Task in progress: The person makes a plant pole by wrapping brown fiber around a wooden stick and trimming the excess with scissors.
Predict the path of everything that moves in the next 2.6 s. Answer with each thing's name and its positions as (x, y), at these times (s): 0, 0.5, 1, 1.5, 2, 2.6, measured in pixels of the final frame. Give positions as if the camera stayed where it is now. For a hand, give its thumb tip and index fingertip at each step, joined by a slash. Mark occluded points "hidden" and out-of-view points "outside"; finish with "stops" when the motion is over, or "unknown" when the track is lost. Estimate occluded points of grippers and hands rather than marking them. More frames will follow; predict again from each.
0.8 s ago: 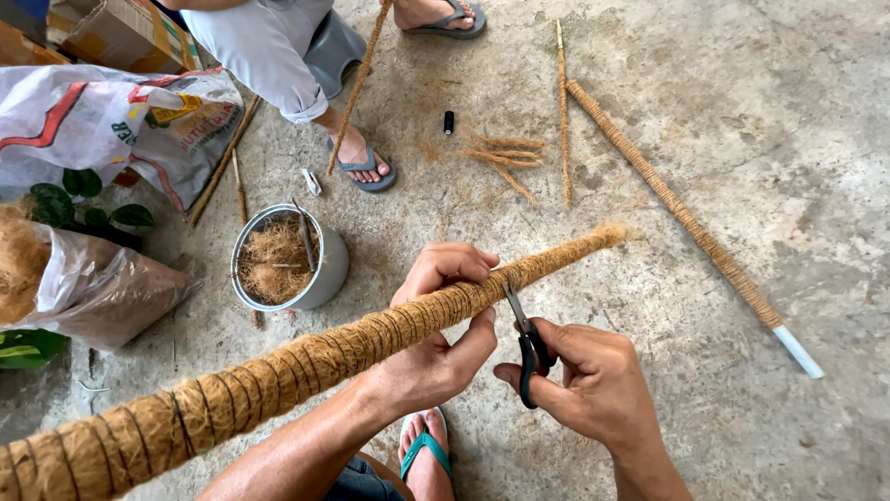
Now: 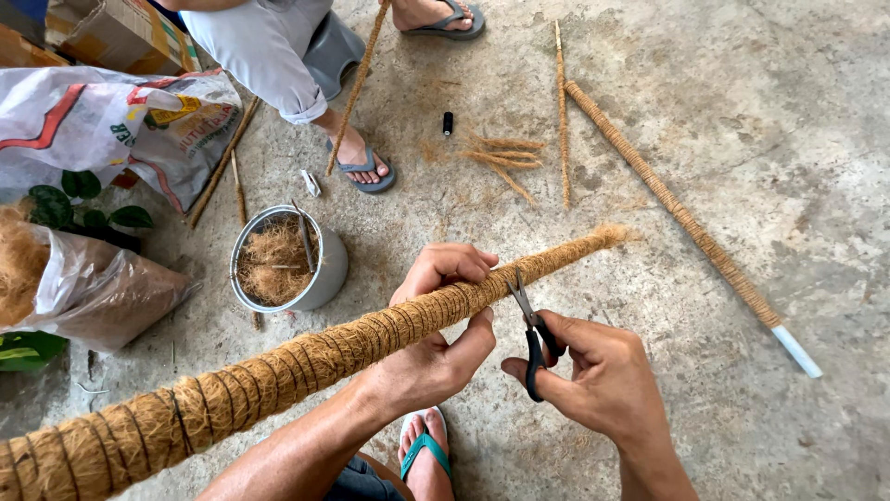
thick brown fiber-wrapped pole: (369, 340) (369, 343) (369, 339) (369, 330) (367, 321) (365, 302)
left hand: (485, 314)/(482, 280) (485, 314)/(483, 280) (475, 319)/(477, 280) (471, 316)/(469, 279) (465, 312)/(465, 273) (462, 304)/(455, 265)
right hand: (510, 366)/(527, 322) (521, 356)/(535, 312) (519, 361)/(534, 316) (507, 371)/(523, 325) (506, 350)/(512, 309) (507, 355)/(528, 308)

